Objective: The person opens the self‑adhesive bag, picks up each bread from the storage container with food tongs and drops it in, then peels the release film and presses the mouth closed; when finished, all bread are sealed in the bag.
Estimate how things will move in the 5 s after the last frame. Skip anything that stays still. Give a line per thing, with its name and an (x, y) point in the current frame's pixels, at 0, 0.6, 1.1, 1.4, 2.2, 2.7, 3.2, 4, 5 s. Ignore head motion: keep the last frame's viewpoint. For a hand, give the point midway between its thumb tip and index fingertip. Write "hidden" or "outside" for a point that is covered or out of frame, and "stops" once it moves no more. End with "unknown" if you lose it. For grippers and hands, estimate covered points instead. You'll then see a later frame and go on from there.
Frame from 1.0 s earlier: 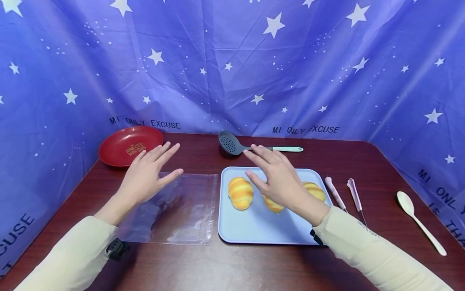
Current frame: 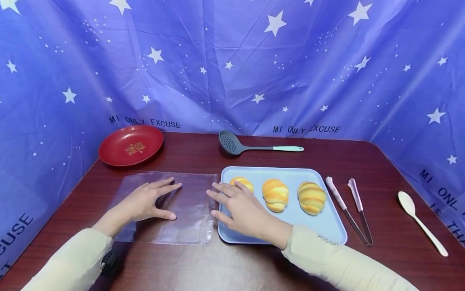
clear plastic bag: (167, 208) (167, 206) (167, 206) (167, 206) (165, 206) (164, 206) (164, 205) (165, 203) (166, 197)
left hand: (181, 202) (180, 202) (180, 201) (180, 202) (179, 203) (179, 202) (179, 200) (177, 196) (174, 187)
right hand: (212, 204) (207, 219) stops

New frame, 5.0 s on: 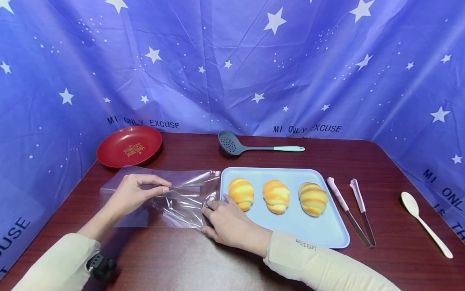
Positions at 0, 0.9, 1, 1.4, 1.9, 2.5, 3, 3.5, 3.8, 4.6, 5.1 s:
right hand: (204, 220) (199, 214) (199, 214) (201, 217) (197, 216) (196, 216) (198, 217) (200, 218) (200, 217) (199, 215) (198, 211)

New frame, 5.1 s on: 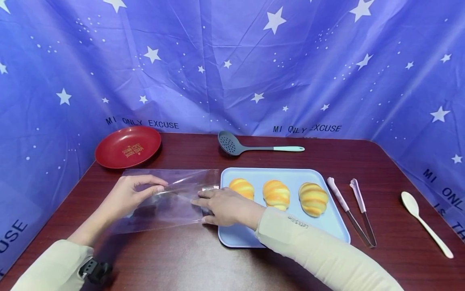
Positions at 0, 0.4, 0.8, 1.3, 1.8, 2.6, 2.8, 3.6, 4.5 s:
pink-tipped food tongs: (352, 206) (352, 206) (352, 206) (352, 206) (352, 206) (352, 206) (352, 206) (354, 205) (365, 186)
right hand: (198, 212) (202, 204) (214, 197) (239, 180) (287, 168) (356, 182) (360, 188) (359, 205) (368, 186)

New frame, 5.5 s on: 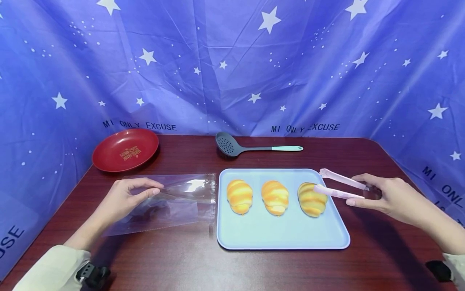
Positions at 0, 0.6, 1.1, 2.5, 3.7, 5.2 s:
pink-tipped food tongs: (350, 188) (343, 197) (343, 198) (343, 201) (338, 200) (339, 200)
right hand: (356, 194) (346, 198) (347, 199) (349, 206) (345, 205) (343, 202)

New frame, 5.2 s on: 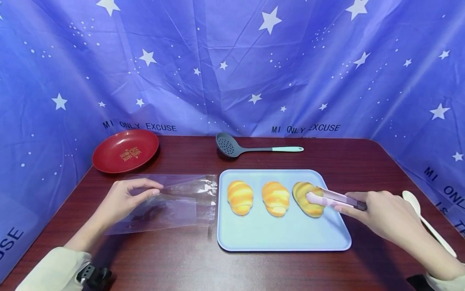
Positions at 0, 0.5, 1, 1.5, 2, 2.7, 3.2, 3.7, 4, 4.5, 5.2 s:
pink-tipped food tongs: (340, 201) (344, 194) (342, 188) (316, 183) (278, 185) (242, 188) (221, 190) (199, 193) (189, 196) (179, 195) (171, 196)
striped yellow bread roll: (308, 200) (309, 192) (306, 185) (277, 185) (242, 193) (212, 197) (193, 200) (172, 203) (163, 205) (155, 205) (149, 207)
right hand: (344, 204) (349, 198) (349, 191) (321, 186) (280, 186) (244, 189) (223, 192) (201, 196) (194, 199) (188, 200) (178, 200)

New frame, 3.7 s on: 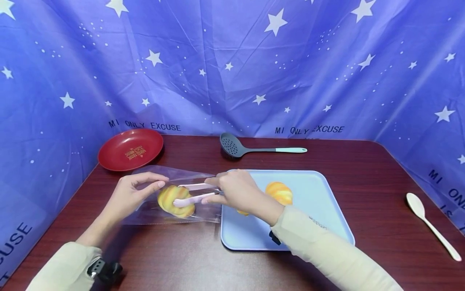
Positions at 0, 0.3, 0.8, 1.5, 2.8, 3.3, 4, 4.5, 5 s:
pink-tipped food tongs: (203, 192) (194, 195) (184, 194) (176, 195) (183, 196) (177, 196) (196, 189) (222, 184) (259, 173)
striped yellow bread roll: (177, 201) (169, 203) (160, 203) (155, 205) (160, 206) (153, 207) stops
right hand: (205, 195) (199, 198) (193, 199) (182, 198) (189, 201) (183, 200) (198, 191) (224, 185) (263, 174)

